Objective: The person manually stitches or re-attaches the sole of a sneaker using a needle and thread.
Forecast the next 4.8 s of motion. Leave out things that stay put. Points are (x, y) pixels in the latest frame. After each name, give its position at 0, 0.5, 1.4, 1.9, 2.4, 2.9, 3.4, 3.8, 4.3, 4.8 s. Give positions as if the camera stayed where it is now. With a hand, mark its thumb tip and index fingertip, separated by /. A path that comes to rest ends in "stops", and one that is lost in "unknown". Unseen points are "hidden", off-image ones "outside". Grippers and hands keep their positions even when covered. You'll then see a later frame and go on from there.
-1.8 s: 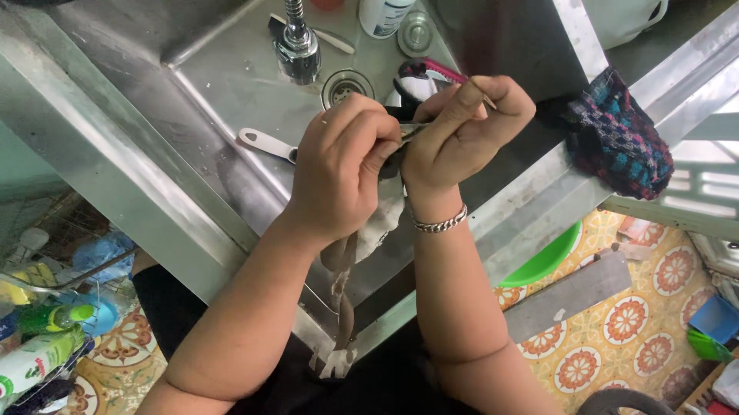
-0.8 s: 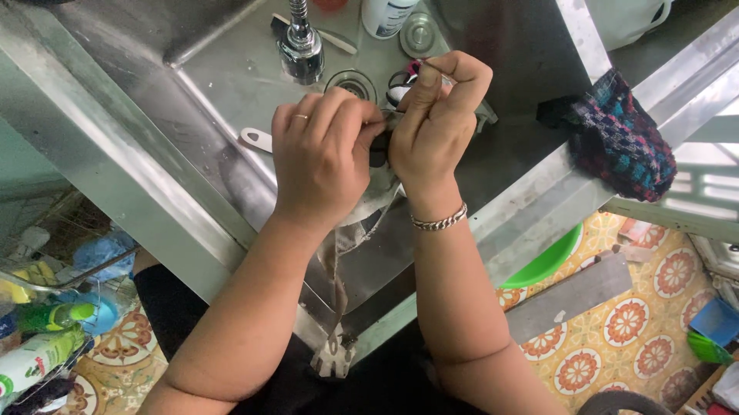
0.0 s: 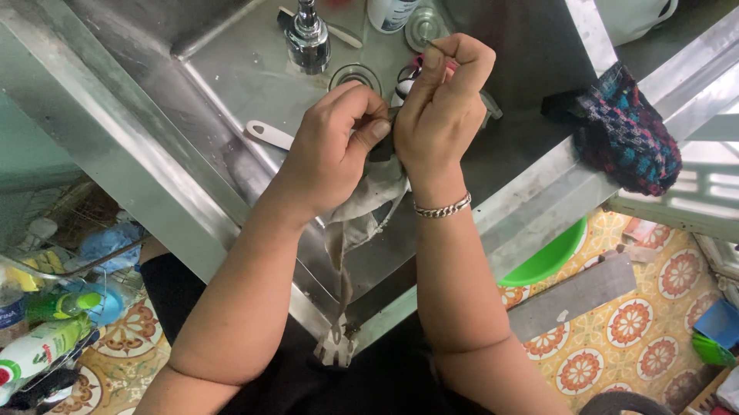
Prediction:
black and grey sneaker with loose beige fabric: (383, 161) (414, 144) (401, 136) (399, 127) (415, 151) (402, 337) (359, 343) (360, 352) (361, 372) (364, 407)
sewing needle with thread: (439, 51) (456, 54) (490, 59) (512, 75) (549, 111) (485, 220) (462, 357) (442, 315) (417, 263) (423, 306)
left hand: (389, 123)/(379, 121) (375, 132)/(377, 134) (415, 150)/(401, 112) (413, 151)/(403, 140) (419, 188)/(415, 179) (408, 360)/(395, 344) (368, 353)/(320, 319) (341, 387)/(331, 350) (338, 407)/(322, 392) outside/(339, 405)
right hand: (435, 47)/(446, 47) (514, 29)/(514, 38) (483, 57)/(489, 57) (508, 74)/(511, 66) (541, 106)/(540, 100) (486, 235)/(486, 216) (456, 358)/(458, 354) (448, 277)/(457, 279) (413, 261)/(416, 261) (431, 307)/(434, 313)

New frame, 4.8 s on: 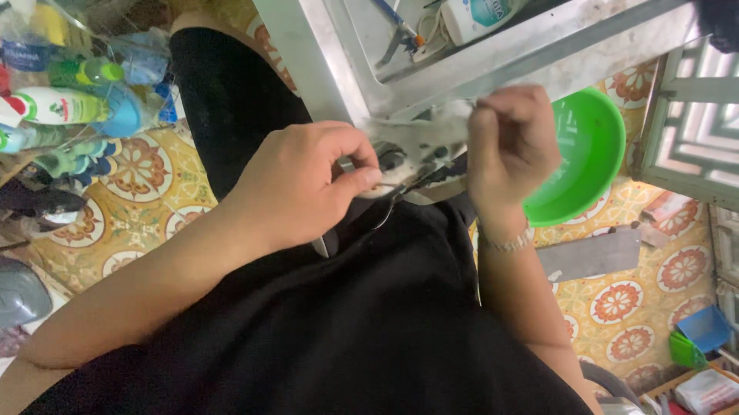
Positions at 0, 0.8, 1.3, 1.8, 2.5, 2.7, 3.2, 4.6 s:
black and grey sneaker with loose beige fabric: (393, 171) (408, 184) stops
sewing needle with thread: (473, 105) (407, 206) (400, 207) stops
left hand: (375, 173)/(367, 167) (393, 192)/(386, 192) (391, 195)/(386, 193) (390, 195)/(385, 196) (392, 195)/(383, 196) stops
right hand: (481, 108)/(483, 113) (419, 198)/(430, 197) (417, 199)/(422, 198) (420, 203)/(418, 197) (419, 211)/(413, 200) (422, 206)/(420, 201) (417, 203)/(420, 200) (415, 201)/(420, 203)

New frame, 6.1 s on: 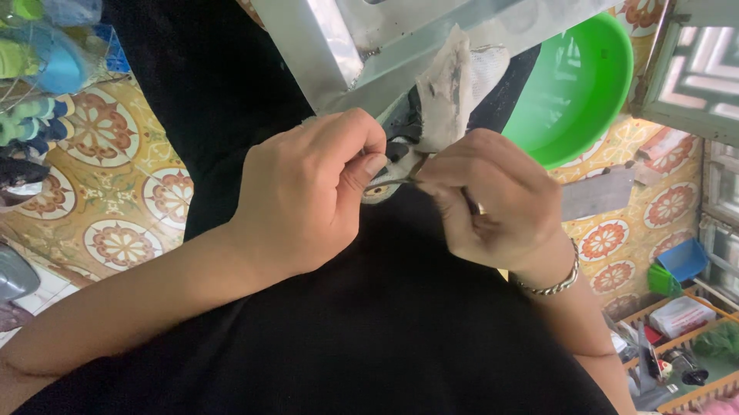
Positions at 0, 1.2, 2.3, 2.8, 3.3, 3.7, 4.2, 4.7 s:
black and grey sneaker with loose beige fabric: (406, 141) (408, 135) (404, 135) (403, 134) (401, 130) (402, 129) (407, 134) (411, 117)
sewing needle with thread: (403, 180) (398, 177) (396, 180) (397, 179) (396, 174) (398, 170) (444, 149) (487, 112)
left hand: (382, 148)/(369, 155) (384, 139)/(376, 144) (383, 149)/(373, 152) (384, 146)/(373, 146) (379, 144)/(370, 142) (375, 139)/(370, 140) (415, 182)/(374, 142) (391, 149)/(374, 127)
right hand: (429, 173)/(434, 174) (411, 166)/(426, 163) (413, 173)/(415, 165) (424, 169)/(421, 166) (430, 161)/(414, 158) (429, 156)/(417, 155) (451, 143)/(465, 140) (500, 110)/(503, 110)

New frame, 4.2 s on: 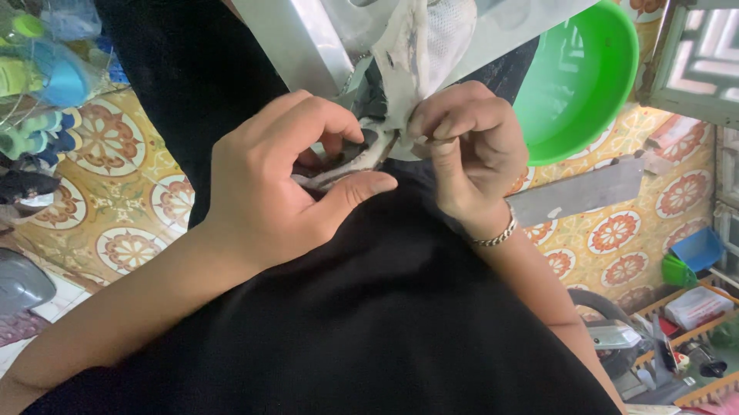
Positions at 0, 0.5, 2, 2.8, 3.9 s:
black and grey sneaker with loose beige fabric: (387, 127) (391, 110) (363, 125) (378, 138) (391, 141)
sewing needle with thread: (427, 141) (471, 101) (391, 131) (382, 168) (383, 189)
left hand: (395, 175)/(352, 137) (370, 143)/(351, 121) (350, 161)/(347, 146) (370, 146)/(371, 153) (394, 157)/(389, 169)
right hand: (433, 134)/(448, 131) (483, 99)/(488, 98) (391, 131)/(408, 123) (388, 161)/(405, 152) (386, 187)/(402, 175)

